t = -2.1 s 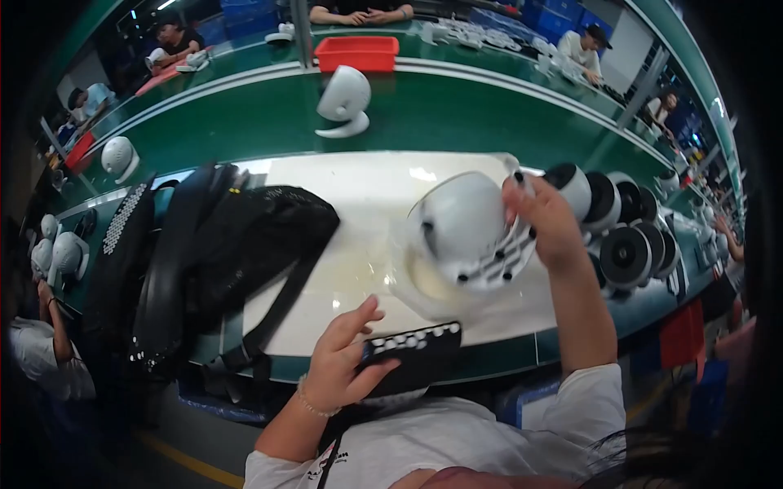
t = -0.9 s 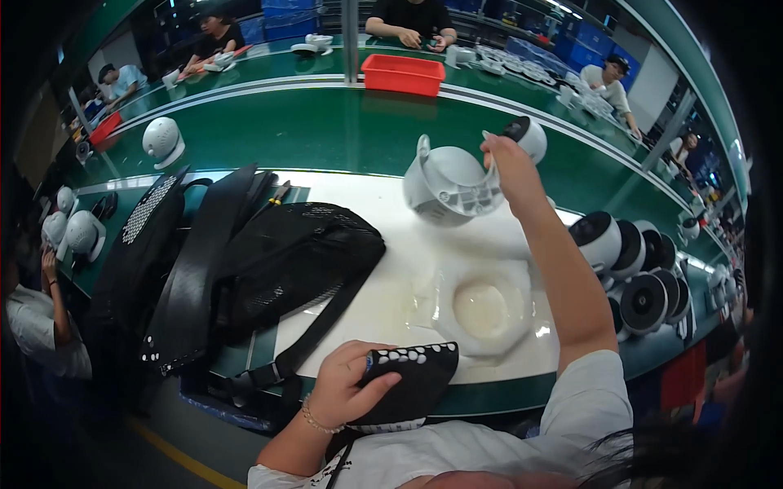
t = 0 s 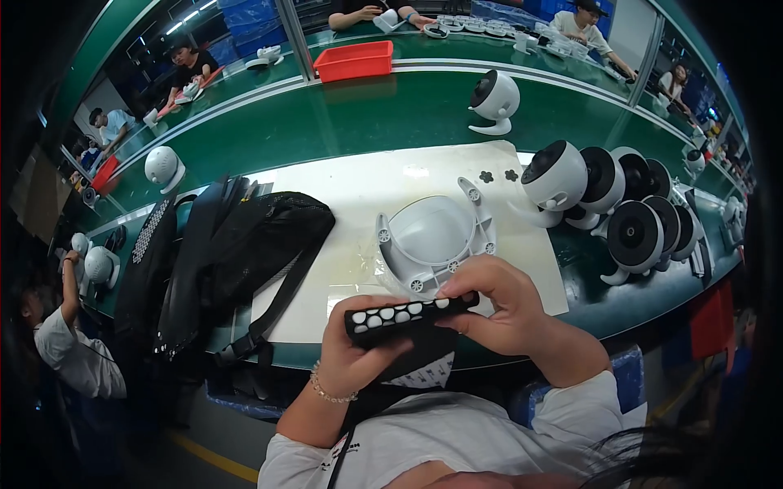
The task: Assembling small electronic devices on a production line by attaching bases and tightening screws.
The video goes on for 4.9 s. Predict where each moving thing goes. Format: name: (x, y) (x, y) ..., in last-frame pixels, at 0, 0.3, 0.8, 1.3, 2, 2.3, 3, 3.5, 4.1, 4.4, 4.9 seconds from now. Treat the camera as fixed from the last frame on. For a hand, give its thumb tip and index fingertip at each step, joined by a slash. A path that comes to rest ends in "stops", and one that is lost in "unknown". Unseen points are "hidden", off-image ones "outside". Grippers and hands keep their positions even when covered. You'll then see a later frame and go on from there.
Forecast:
small white round fan with stand: (434, 238) (434, 238) (434, 238) (434, 238) (438, 237) (438, 239) (420, 246) (402, 243) (405, 243) (407, 238) (420, 241)
black sheet of adhesive foot pads: (411, 330) (411, 328) (407, 335) (411, 328) (434, 331) (430, 333) (435, 330) (433, 331) (439, 329) stops
left hand: (406, 341)/(384, 297) (397, 326)/(387, 321) (399, 330)/(392, 322) (396, 328)/(389, 321) (418, 336)/(412, 319) (412, 337)/(414, 319) (417, 331)/(422, 311) (420, 330)/(423, 309) (427, 329)/(421, 312) (423, 330)/(424, 308) (424, 327)/(417, 312)
right hand: (445, 327)/(441, 292) (449, 310)/(447, 287) (447, 324)/(439, 313) (444, 342)/(433, 335) (490, 195)/(506, 131) (494, 201)/(503, 141) (408, 236)/(400, 166) (414, 257)/(392, 203) (411, 236)/(392, 181) (426, 245)/(385, 221) (449, 291)/(445, 277)

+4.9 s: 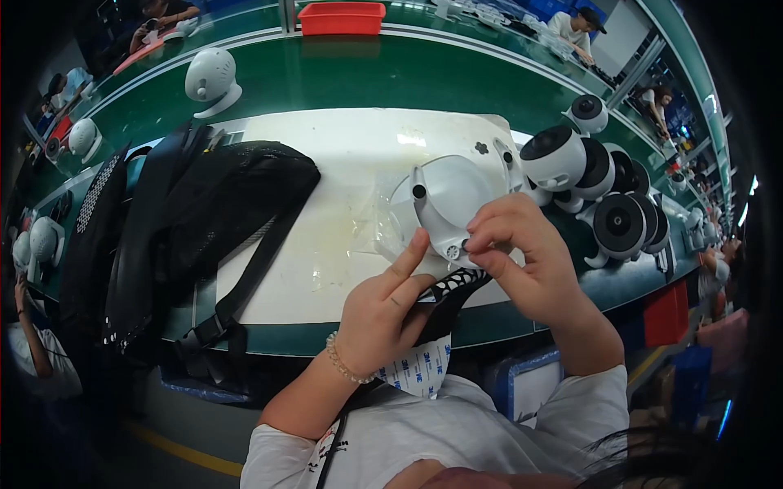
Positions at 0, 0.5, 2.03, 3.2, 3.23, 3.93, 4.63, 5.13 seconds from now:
small white round fan with stand: (450, 204) (451, 200) (469, 210) (464, 208) (463, 208) (461, 209) stops
black sheet of adhesive foot pads: (448, 302) (445, 306) (428, 326) (450, 315) (450, 315) (446, 315) stops
left hand: (429, 303)/(425, 286) (429, 303)/(425, 282) (422, 332)/(414, 315) (439, 316)/(410, 307) (438, 315)/(411, 305) (438, 307)/(411, 301) (433, 305)/(397, 309) (437, 304)/(403, 307)
right hand: (479, 263)/(479, 247) (465, 259)/(463, 250) (461, 329)/(475, 312) (493, 249)/(528, 196) (493, 252)/(521, 204) (526, 230)/(548, 185) (511, 264)/(524, 243) (480, 274)/(482, 265)

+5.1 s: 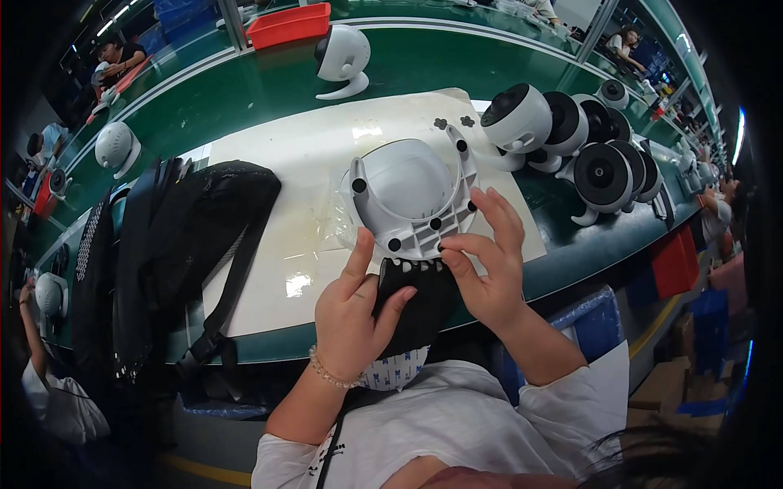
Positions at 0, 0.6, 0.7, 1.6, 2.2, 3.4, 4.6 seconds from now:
small white round fan with stand: (411, 192) (412, 193) (412, 193) (312, 66) (347, 62) stops
small white round fan with stand: (343, 57) (343, 57) (343, 57) (343, 57) (406, 36) (420, 188) (420, 188)
black sheet of adhesive foot pads: (417, 301) (421, 301) (420, 300) (353, 315) (348, 308) (395, 305) (395, 300)
left hand: (408, 290)/(374, 299) (409, 293)/(375, 301) (409, 293)/(376, 300) (338, 323)/(314, 306) (337, 310)/(312, 306) (378, 308)/(365, 287) (382, 308)/(376, 291)
right hand: (446, 253)/(446, 243) (442, 247)/(495, 170) (447, 243)/(501, 165) (303, 107)/(303, 100) (411, 82)/(413, 81) (444, 288)/(442, 248) (436, 300)/(447, 303)

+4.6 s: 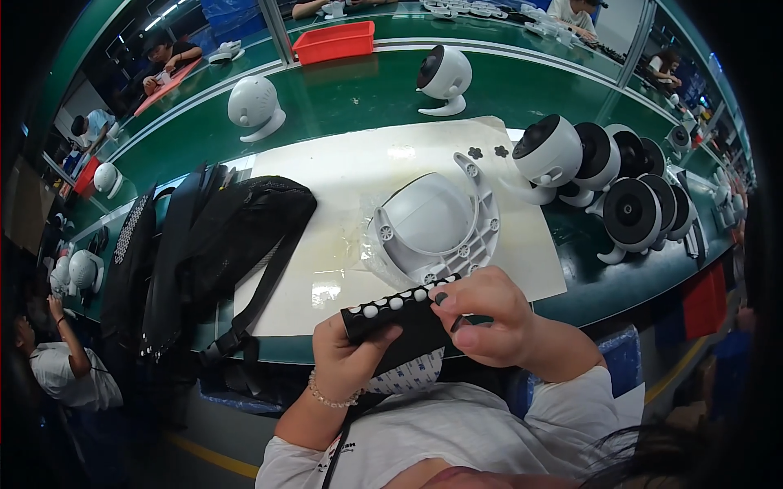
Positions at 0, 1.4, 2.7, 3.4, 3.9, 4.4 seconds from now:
small white round fan with stand: (434, 224) (432, 218) (415, 226) (424, 225) stops
black sheet of adhesive foot pads: (404, 324) (438, 326) stops
left hand: (395, 329)/(391, 312) (419, 334)/(413, 317) (426, 331)/(417, 314) (424, 326)/(415, 314) stops
right hand: (441, 328)/(442, 335) (483, 186)/(499, 121) (444, 260)/(411, 230) (442, 286)/(442, 279) (443, 318)/(436, 277) (442, 327)/(438, 292)

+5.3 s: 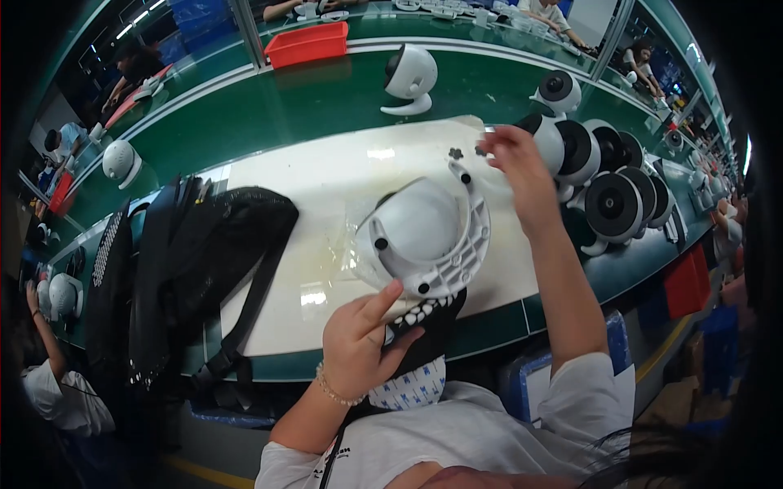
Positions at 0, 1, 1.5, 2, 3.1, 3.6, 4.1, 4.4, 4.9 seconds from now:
small white round fan with stand: (411, 75) (478, 133) (465, 134) stops
black sheet of adhesive foot pads: (425, 329) (421, 348) (425, 373) (427, 364) (423, 361) (434, 335) stops
left hand: (413, 330)/(390, 327) (412, 361)/(405, 342) (419, 373)/(417, 355) (414, 374)/(411, 350) (408, 373)/(406, 355) (417, 341)/(403, 325) (419, 340)/(410, 327) (417, 337)/(408, 324) (416, 339)/(401, 327)
right hand: (499, 154)/(494, 131) (485, 191)/(480, 161) (452, 369)/(458, 373) (477, 351)/(525, 319) (471, 352)/(496, 365) (474, 274)/(512, 199) (471, 298)/(461, 284) (509, 256)/(549, 212) (499, 243)/(522, 202)

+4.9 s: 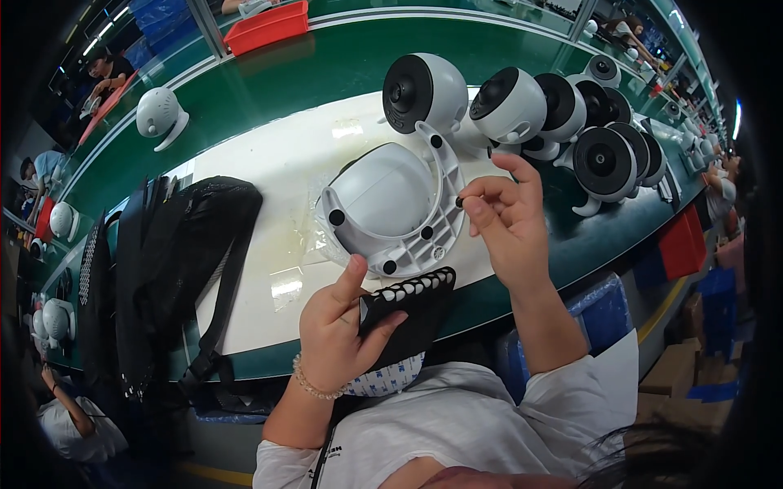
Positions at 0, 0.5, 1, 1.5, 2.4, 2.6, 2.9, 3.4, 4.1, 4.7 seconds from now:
small white round fan with stand: (391, 202) (392, 202) (392, 201) (388, 200) (392, 200) (389, 203) (396, 202) (321, 161) (372, 42) (372, 42)
small white round fan with stand: (159, 114) (159, 114) (159, 114) (159, 114) (159, 114) (159, 114) (159, 114) (159, 114) (267, 54) (272, 137)
black sheet of adhesive foot pads: (407, 314) (407, 314) (407, 312) (405, 311) (411, 312) (408, 312) (411, 311) (334, 331) (282, 330) (266, 343)
left hand: (393, 318)/(374, 307) (391, 317)/(367, 310) (393, 316)/(360, 314) (385, 312)/(364, 306) (396, 314)/(368, 307) (392, 313)/(365, 306) (397, 314)/(373, 303) (324, 339)/(309, 315) (281, 342)/(256, 315) (262, 348)/(245, 325)
right hand: (470, 203)/(492, 156) (474, 210)/(505, 160) (469, 212)/(480, 179) (479, 246)/(502, 206) (437, 253)/(457, 214) (460, 227)/(475, 166) (422, 231)/(432, 176) (323, 138)/(328, 130) (272, 103)/(280, 91) (379, 54)/(368, 75)

